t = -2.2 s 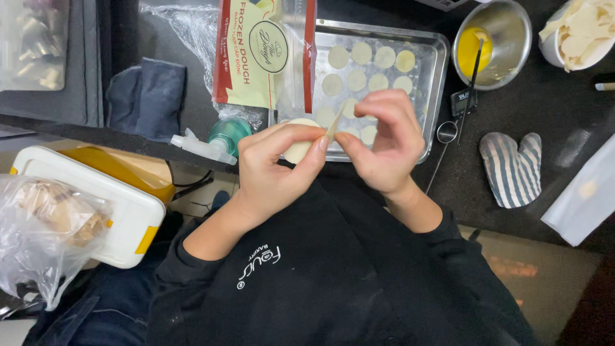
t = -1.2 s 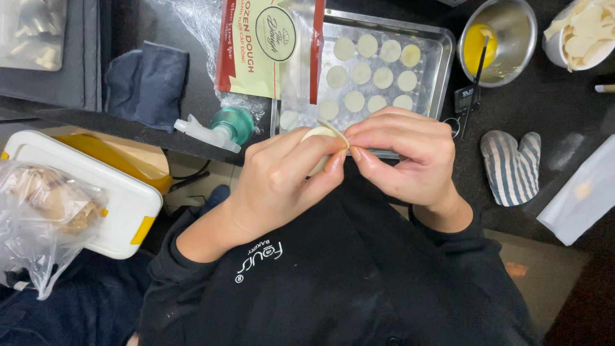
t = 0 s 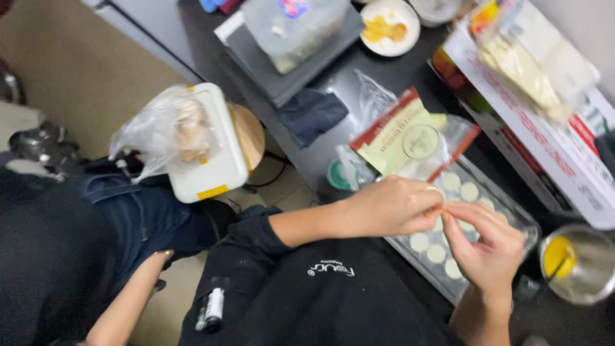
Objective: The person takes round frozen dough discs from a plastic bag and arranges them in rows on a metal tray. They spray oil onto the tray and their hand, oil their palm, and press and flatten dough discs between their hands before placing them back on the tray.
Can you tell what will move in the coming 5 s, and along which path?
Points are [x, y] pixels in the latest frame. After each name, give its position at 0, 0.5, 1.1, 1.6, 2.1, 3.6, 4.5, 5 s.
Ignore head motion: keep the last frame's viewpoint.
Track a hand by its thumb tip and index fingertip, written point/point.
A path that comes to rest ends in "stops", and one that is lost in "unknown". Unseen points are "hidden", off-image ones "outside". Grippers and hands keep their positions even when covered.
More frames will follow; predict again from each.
round dough disc: [443, 204] [440, 192] [438, 181] [432, 171] [427, 204] [440, 178] [474, 254] [411, 208]
round dough disc: hidden hidden [415, 184] [410, 179] hidden hidden [410, 229] [372, 199]
thin white round dough liner: hidden hidden hidden hidden hidden hidden [457, 246] outside
left hand: [438, 218]/[434, 208] [430, 189]/[421, 184] [430, 193]/[430, 187] [429, 191]/[428, 181] [414, 209]/[414, 203] unknown
right hand: [447, 212]/[449, 205] [442, 181]/[445, 173] [449, 177]/[451, 172] [445, 171]/[446, 169] [425, 207]/[429, 206] [443, 200]/[447, 199] [454, 260]/[461, 260] outside

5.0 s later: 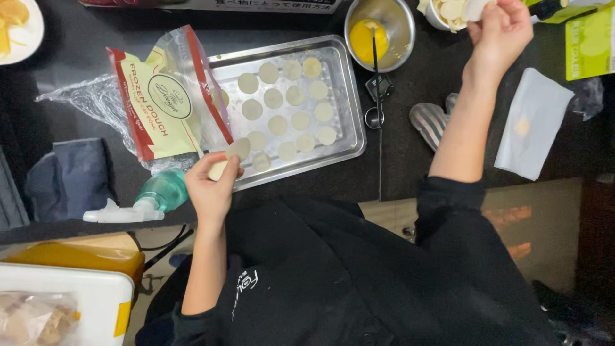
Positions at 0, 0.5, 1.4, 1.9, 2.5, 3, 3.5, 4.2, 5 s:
round dough disc: [239, 149] [234, 140] [219, 125] stops
round dough disc: [218, 170] [232, 161] [262, 143] [272, 148] [267, 162] [262, 169] [264, 173] [261, 164] [258, 165]
left hand: [237, 158]/[236, 157] [231, 146]/[228, 147] [261, 164]/[261, 136] [270, 172]/[263, 159] [278, 186]/[263, 169] [275, 188]/[257, 183] [275, 191]/[260, 184] [270, 185]/[264, 170] [271, 184]/[259, 176]

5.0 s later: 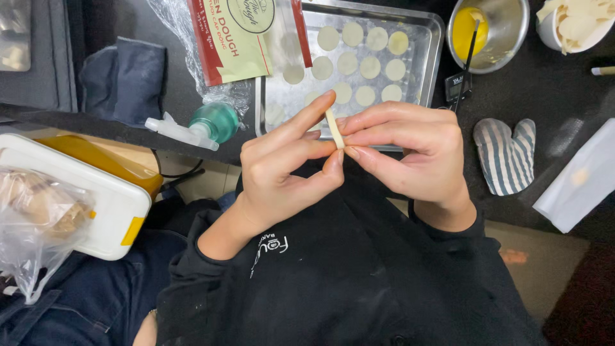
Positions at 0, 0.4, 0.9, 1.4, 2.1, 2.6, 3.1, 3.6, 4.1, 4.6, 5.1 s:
red and cream frozen dough bag: [249, 35] [249, 35] [249, 35] [249, 35] [249, 35] [249, 35] [249, 35] [249, 35] [249, 35] [249, 35] [242, 19]
round dough disc: [334, 129] [335, 132] [335, 134] [335, 134] [326, 124] [324, 116] [331, 115] [331, 126] [328, 131] [266, 90] [230, 76]
round dough disc: hidden hidden hidden hidden hidden hidden [347, 117] [343, 116] [338, 120] [347, 68] [331, 85]
left hand: [339, 152]/[332, 141] [337, 155]/[330, 147] [338, 159]/[329, 152] [338, 159]/[329, 151] [333, 146]/[325, 134] [327, 136]/[328, 125] [330, 134]/[327, 123] [330, 141]/[325, 132] [323, 144]/[319, 139] [280, 88]/[268, 80] [270, 48]/[263, 43]
right hand: [352, 146]/[348, 134] [353, 150]/[349, 138] [351, 151]/[349, 141] [351, 151]/[348, 140] [345, 139]/[344, 132] [339, 124]/[338, 115] [333, 127]/[336, 104] [346, 109]/[346, 104] [346, 107]/[341, 109] [351, 67]/[343, 65] [325, 86]/[326, 85]

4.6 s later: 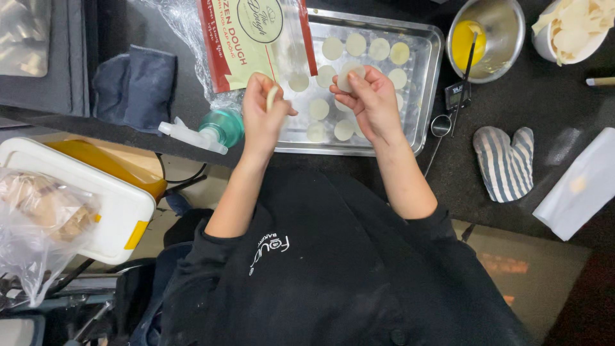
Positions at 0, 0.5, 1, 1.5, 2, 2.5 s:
red and cream frozen dough bag: [256, 40] [250, 30] [247, 37] [239, 10] hidden hidden
round dough disc: [272, 97] [239, 83] [157, 47] outside [144, 30] [119, 64]
round dough disc: [351, 77] [335, 93] [288, 97] stops
left hand: [286, 95]/[274, 87] [276, 57]/[270, 52] [188, 3]/[180, 4] outside unknown
right hand: [354, 75]/[347, 74] [328, 94]/[329, 93] [287, 98]/[289, 89] outside unknown

